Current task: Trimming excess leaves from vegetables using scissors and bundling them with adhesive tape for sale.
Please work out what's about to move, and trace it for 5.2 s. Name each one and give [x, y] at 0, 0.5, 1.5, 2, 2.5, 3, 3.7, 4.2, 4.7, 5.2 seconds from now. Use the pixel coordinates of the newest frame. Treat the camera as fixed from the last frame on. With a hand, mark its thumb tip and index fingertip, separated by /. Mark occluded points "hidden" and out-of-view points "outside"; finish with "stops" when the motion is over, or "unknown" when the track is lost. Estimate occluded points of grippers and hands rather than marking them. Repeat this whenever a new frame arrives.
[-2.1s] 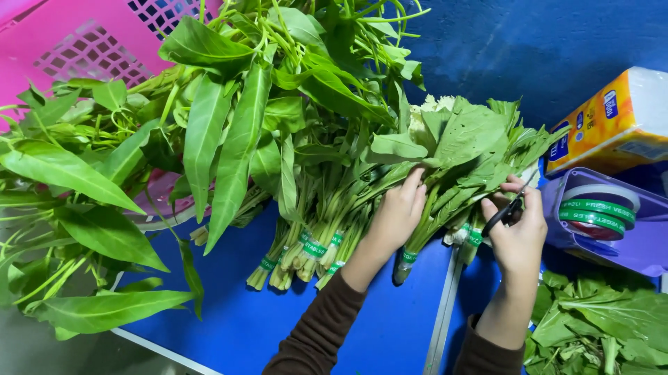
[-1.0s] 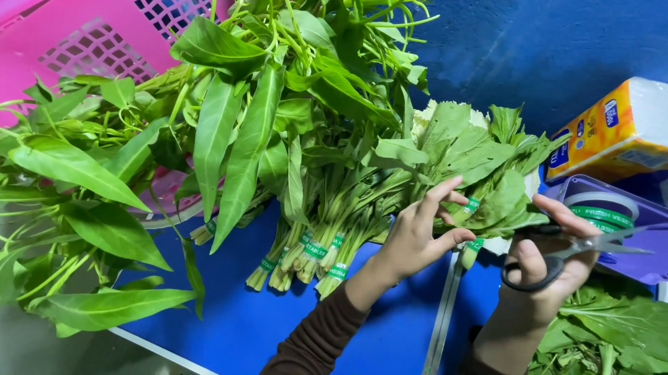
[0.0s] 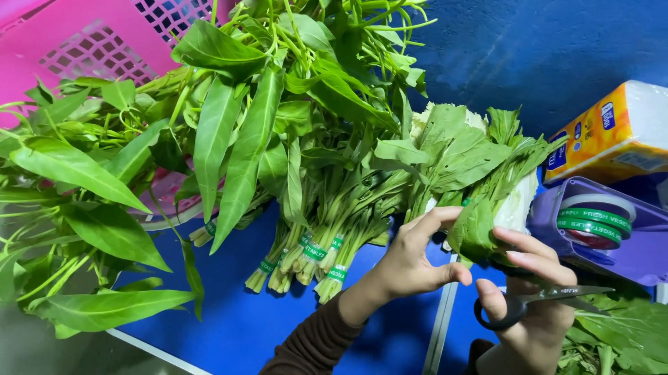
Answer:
black-handled scissors: [532, 298] [549, 275] [537, 256] [491, 256] [465, 252] [471, 251] [479, 246] [489, 266] [464, 272] [465, 250]
taped bundle of leafy greens: [464, 234] [466, 224] [451, 218] [442, 209] [446, 214] [446, 217] [444, 215] [433, 213] [432, 208] [428, 215]
left hand: [466, 275]/[463, 213] [449, 227]/[448, 186] [461, 237]/[444, 183] [440, 218]/[429, 158] [448, 227]/[442, 165] [446, 229]/[462, 185] [445, 228]/[458, 181] [429, 224]/[444, 172] [417, 227]/[433, 171] [425, 232]/[439, 174]
right hand: [484, 283]/[519, 257] [500, 262]/[532, 236] [496, 254]/[513, 220] [472, 281]/[494, 223] [455, 259]/[478, 217] [461, 257]/[483, 217] [471, 265]/[485, 220] [464, 279]/[510, 241] [464, 293]/[462, 251] [464, 268]/[464, 227]

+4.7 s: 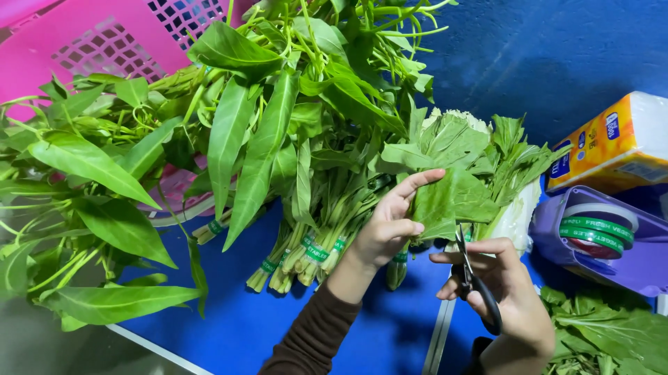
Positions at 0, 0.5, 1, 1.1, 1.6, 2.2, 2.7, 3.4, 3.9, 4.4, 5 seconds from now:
black-handled scissors: [470, 275] [470, 253] [474, 252] [475, 253] [469, 254] [475, 257] [478, 250] [475, 249] [482, 255] [484, 254] [491, 258]
taped bundle of leafy greens: [438, 211] [435, 218] [435, 223] [435, 222] [437, 225] [438, 226] [437, 228] [435, 231] [437, 235] [438, 237] [441, 241]
left hand: [423, 229]/[440, 175] [431, 234]/[446, 177] [438, 236]/[455, 187] [438, 236]/[456, 190] [439, 235]/[460, 187] [442, 239]/[459, 188] [435, 241]/[460, 192] [425, 239]/[461, 195] [427, 244]/[464, 207] [425, 243]/[465, 207] [425, 250]/[469, 229]
right hand: [469, 295]/[467, 254] [469, 271]/[469, 231] [471, 268]/[474, 227] [471, 269]/[474, 227] [460, 260]/[477, 224] [472, 261]/[489, 230] [487, 269]/[493, 231] [485, 273]/[493, 231] [504, 280]/[496, 235] [510, 278]/[498, 237] [532, 281]/[503, 238]

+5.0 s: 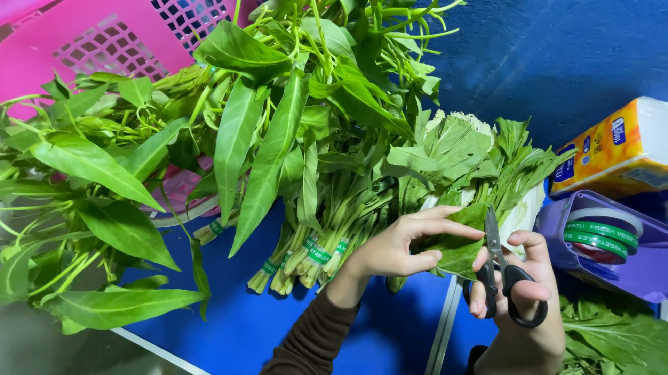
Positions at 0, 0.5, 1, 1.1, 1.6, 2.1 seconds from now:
black-handled scissors: [498, 265] [497, 267] [498, 265] [499, 262] [511, 274] [639, 347]
taped bundle of leafy greens: [447, 246] [447, 248] [449, 250] [448, 250] [443, 229] [449, 227]
left hand: [431, 255]/[476, 234] [430, 249]/[475, 232] [431, 253]/[480, 232] [432, 252]/[479, 228] [432, 235]/[459, 200] [444, 232]/[464, 204]
right hand: [540, 288]/[510, 244] [532, 288]/[511, 245] [535, 287]/[509, 244] [537, 286]/[513, 244] [498, 287]/[515, 249] [610, 312]/[627, 319]

